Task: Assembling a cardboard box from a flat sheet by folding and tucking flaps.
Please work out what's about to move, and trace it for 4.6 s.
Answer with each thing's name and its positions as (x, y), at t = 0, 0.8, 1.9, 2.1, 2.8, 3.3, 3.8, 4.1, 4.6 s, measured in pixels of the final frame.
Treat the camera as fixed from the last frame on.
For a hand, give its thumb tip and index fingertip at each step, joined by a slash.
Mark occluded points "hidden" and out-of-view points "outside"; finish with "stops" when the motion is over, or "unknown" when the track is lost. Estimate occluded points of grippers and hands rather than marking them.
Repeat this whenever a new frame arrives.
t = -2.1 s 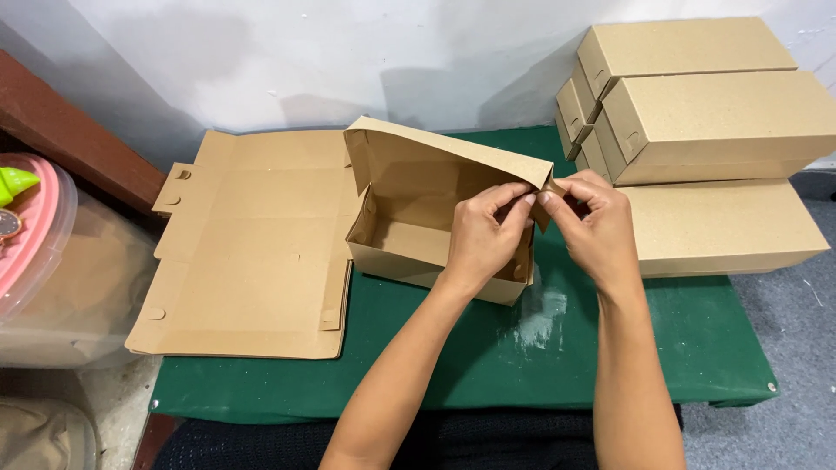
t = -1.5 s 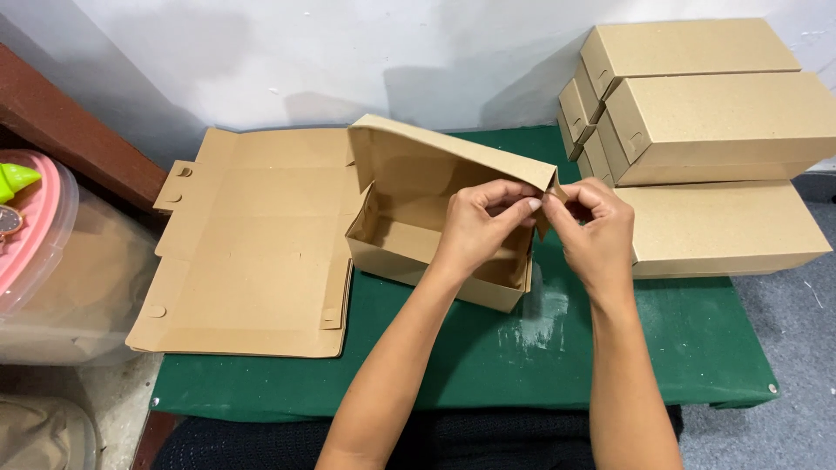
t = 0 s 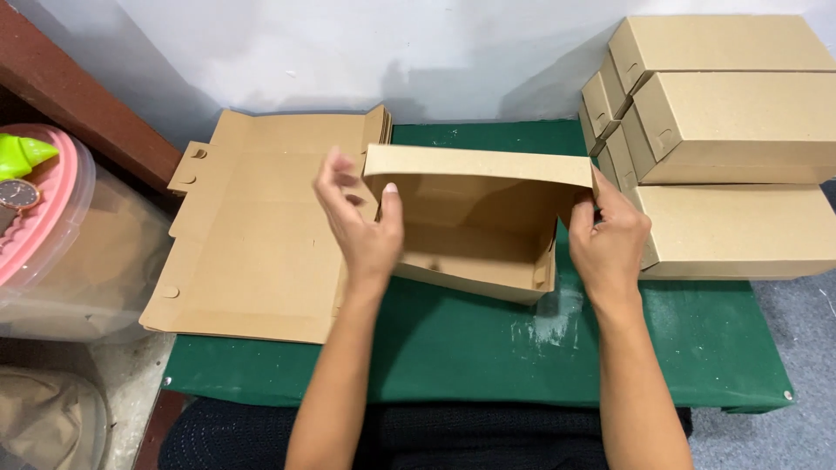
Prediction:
brown cardboard box with hinged lid: (475, 222) (489, 208) (481, 224) (483, 226) (477, 223) (474, 223) (485, 220) stops
left hand: (389, 189)/(337, 154) (398, 193)/(394, 171) (376, 224)/(391, 185) (371, 220)/(394, 187) (370, 242)/(401, 196) (406, 233)/(402, 201) (463, 254)/(466, 223) (433, 255)/(445, 230) (423, 252)/(406, 193)
right hand: (592, 200)/(582, 168) (567, 205)/(587, 175) (571, 223)/(560, 201) (575, 230)/(568, 199) (569, 263)/(569, 213) (561, 257)/(559, 227) (499, 250)/(507, 224) (528, 247)/(528, 224) (534, 248)/(538, 219)

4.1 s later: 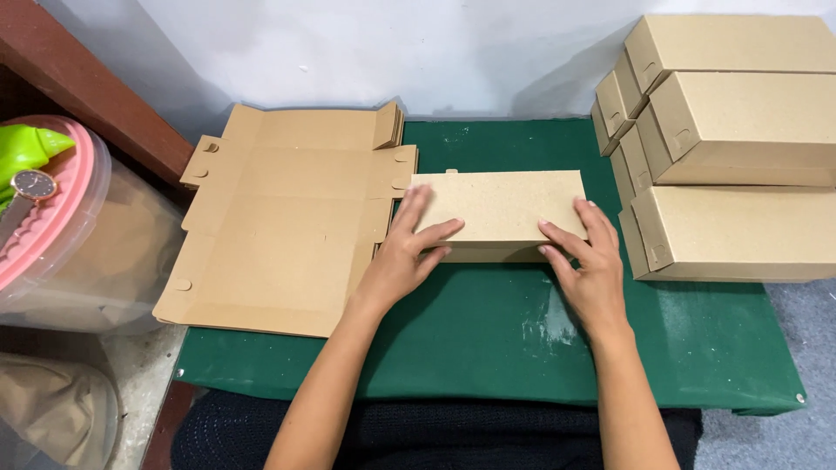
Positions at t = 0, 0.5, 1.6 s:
left hand: (447, 252)/(459, 227) (437, 249)/(421, 189) (429, 235)/(420, 205)
right hand: (542, 246)/(543, 222) (549, 246)/(554, 217) (575, 239)/(587, 234)

